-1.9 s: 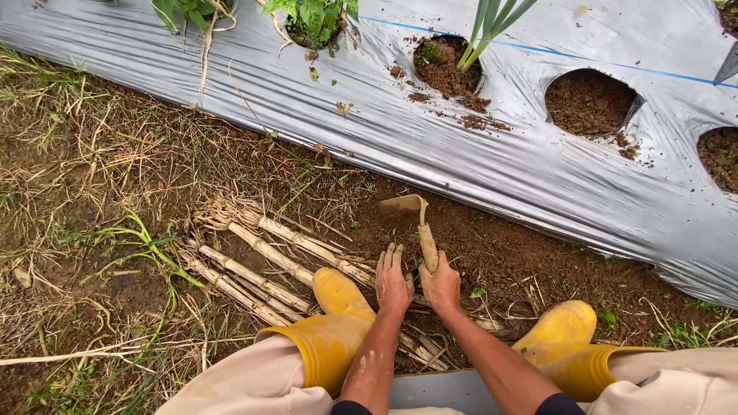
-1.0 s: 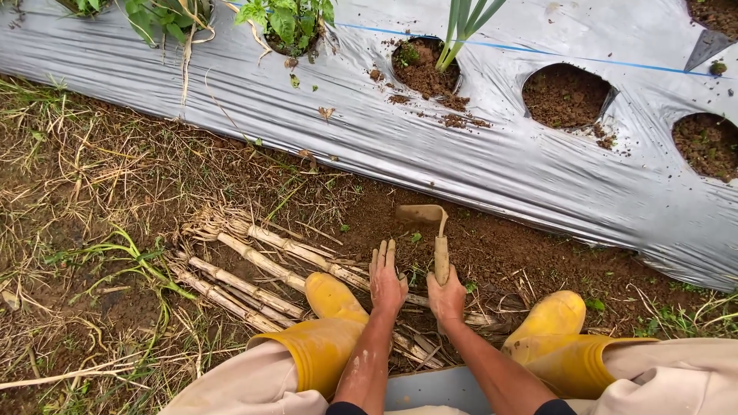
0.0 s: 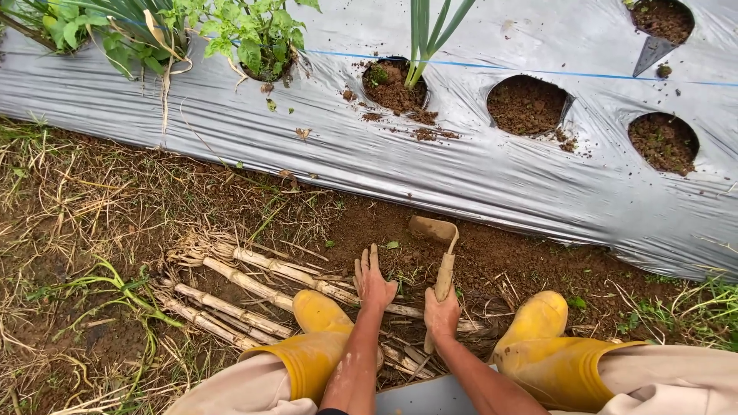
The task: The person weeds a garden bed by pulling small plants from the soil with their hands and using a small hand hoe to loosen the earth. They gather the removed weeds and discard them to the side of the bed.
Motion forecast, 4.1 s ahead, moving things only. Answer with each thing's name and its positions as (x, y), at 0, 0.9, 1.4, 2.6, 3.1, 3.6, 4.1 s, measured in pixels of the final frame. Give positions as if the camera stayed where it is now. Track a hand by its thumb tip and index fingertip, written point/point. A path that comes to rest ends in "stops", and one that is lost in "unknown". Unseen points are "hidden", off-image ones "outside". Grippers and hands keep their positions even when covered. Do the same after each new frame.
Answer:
small hand hoe with wooden handle: (447, 263) (460, 269) (481, 276) stops
handful of pulled weeds and soil: (405, 278) (405, 278) (405, 278) (405, 278) (392, 270) (387, 265) (416, 251)
left hand: (390, 286)/(371, 245) (391, 286)/(374, 249) (395, 283)/(370, 246) (376, 252)/(370, 243) (375, 247)/(376, 234) (377, 245)/(382, 236) (409, 234)/(414, 224)
right hand: (428, 291)/(430, 292) (435, 293)/(437, 293) (467, 276)/(490, 284) (416, 260)/(423, 239) (394, 252)/(397, 231) (392, 247)/(386, 240) (427, 239)/(422, 230)

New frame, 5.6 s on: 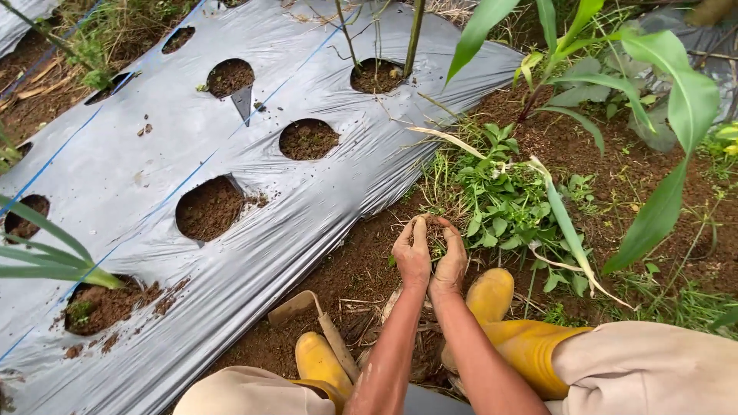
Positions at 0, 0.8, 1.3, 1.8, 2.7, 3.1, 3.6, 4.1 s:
small hand hoe with wooden handle: (327, 326) (327, 326) (327, 326) (327, 326) (340, 302) (298, 308) (261, 333) (259, 360)
handful of pulled weeds and soil: (436, 239) (554, 201) hidden hidden hidden hidden hidden hidden
left hand: (423, 220)/(429, 213) (539, 190)/(542, 172) (515, 206)/(520, 194) (412, 228)/(414, 216) (266, 300)/(276, 297) (215, 329)/(232, 328) (177, 382)/(193, 376) outside/(189, 413)
right hand: (444, 232)/(439, 219) (576, 201)/(581, 189) (551, 199)/(553, 191) (425, 225)/(425, 215) (332, 354)/(347, 350) (298, 359)/(305, 344) (261, 389)/(274, 368) (267, 411)/(278, 400)

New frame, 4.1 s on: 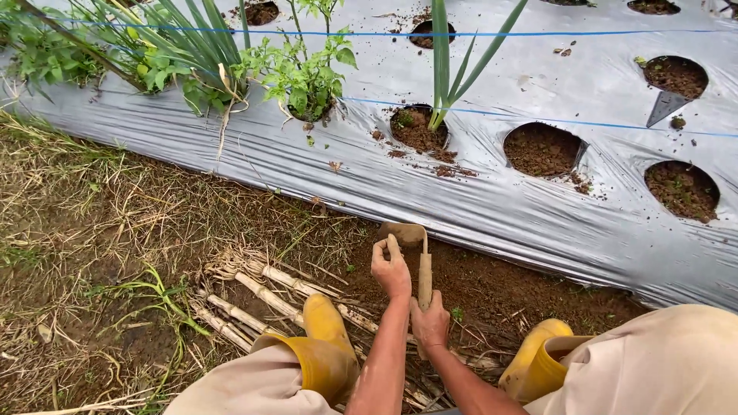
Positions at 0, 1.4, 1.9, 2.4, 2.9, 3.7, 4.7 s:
small hand hoe with wooden handle: (426, 264) (363, 270) (380, 254) (377, 240) (368, 236) (377, 238) (364, 245)
left hand: (390, 238)/(395, 243) (313, 219)/(310, 223) (333, 224)/(329, 219) (340, 250)/(343, 255) (345, 270)/(345, 271) (344, 269)/(344, 266) (335, 273)/(337, 270)
right hand: (413, 299)/(422, 303) (356, 301)/(366, 308) (376, 282)/(383, 292) (370, 265)/(377, 270) (370, 260)/(380, 263) (369, 266)/(376, 273) (359, 273)/(365, 278)

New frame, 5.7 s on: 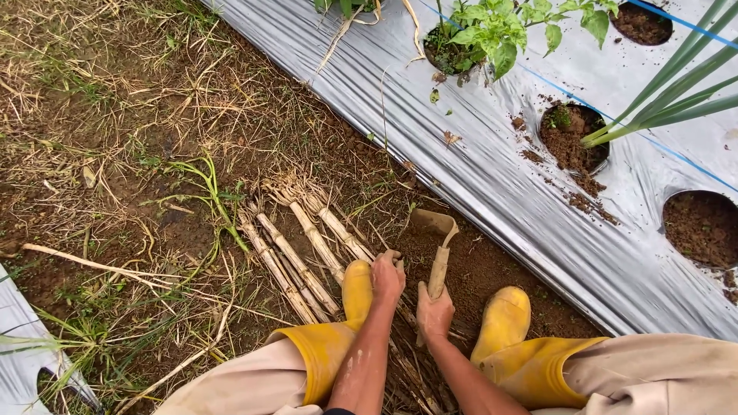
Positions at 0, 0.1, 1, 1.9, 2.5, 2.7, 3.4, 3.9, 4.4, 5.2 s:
small hand hoe with wooden handle: (442, 256) (447, 243) (425, 259) (436, 236) (426, 244) (426, 244) (427, 258) (445, 265) (434, 272) (450, 268)
left hand: (401, 263)/(402, 257) (401, 262)/(402, 257) (399, 267)/(401, 260) (400, 269)/(401, 262) (402, 270)/(402, 263) (401, 270)/(402, 262) (399, 272)/(399, 260) (422, 278)/(401, 243) (409, 288)/(403, 270) (411, 293)/(400, 270)
right hand: (419, 284)/(424, 293) (424, 268)/(428, 279) (411, 293)/(417, 300) (419, 265)/(425, 271) (415, 278)/(422, 283) (414, 278)/(421, 282) (420, 296)/(425, 300) (425, 295)/(426, 299) (418, 306)/(424, 313) (423, 296)/(428, 304)

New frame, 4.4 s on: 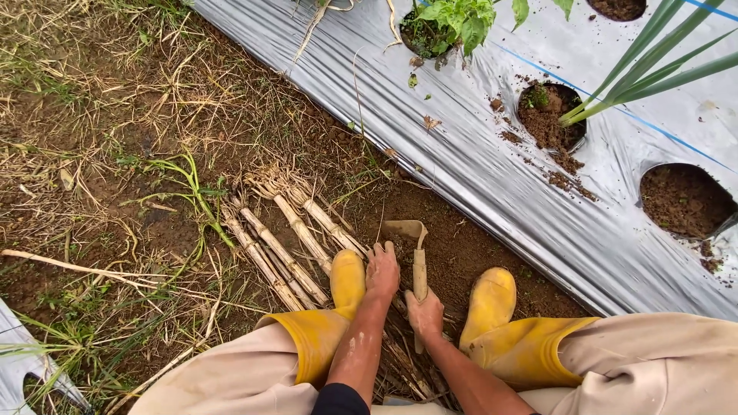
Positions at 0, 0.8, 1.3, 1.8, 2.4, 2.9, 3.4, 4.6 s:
small hand hoe with wooden handle: (420, 258) (434, 253) (427, 228) (427, 213) (421, 208) (417, 208) (415, 203) (405, 196)
left hand: (396, 276)/(389, 259) (398, 280)/(386, 258) (389, 222)/(378, 199) (363, 200)/(373, 172) (372, 209)/(369, 195) (371, 207)/(370, 200) (369, 206)/(370, 204) (369, 205)/(372, 210)
right hand: (405, 293)/(412, 299) (410, 282)/(415, 290) (402, 253)/(406, 262) (402, 236)/(407, 248) (401, 231)/(411, 239) (399, 234)/(405, 241) (398, 230)/(405, 237) (393, 228)/(401, 232)

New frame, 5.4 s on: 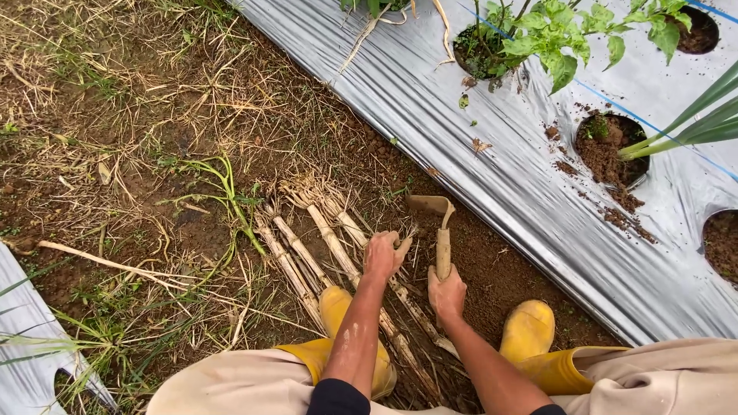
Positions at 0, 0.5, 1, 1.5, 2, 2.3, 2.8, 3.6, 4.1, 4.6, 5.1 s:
small hand hoe with wooden handle: (443, 237) (441, 202) (428, 195) (435, 211) (432, 214) (428, 186) (427, 204) (422, 214) (430, 211) (412, 208) (402, 198)
left hand: (405, 241)/(399, 251) (400, 245)/(390, 249) (400, 244)/(392, 248) (398, 244)/(391, 249) (398, 245)/(390, 248) (398, 245)/(391, 249) (399, 245)/(393, 248) (399, 248)/(393, 251) (395, 250)/(393, 254) (398, 253)/(391, 253) (400, 258)/(395, 254)
right hand: (428, 272)/(434, 276) (428, 237)/(439, 236) (426, 233)/(436, 226) (426, 247)/(436, 245) (425, 251)/(435, 247) (420, 223)/(429, 221) (423, 242)/(433, 238) (422, 254)/(430, 246) (421, 248)/(430, 245) (419, 248)/(427, 237) (405, 239)/(411, 233)

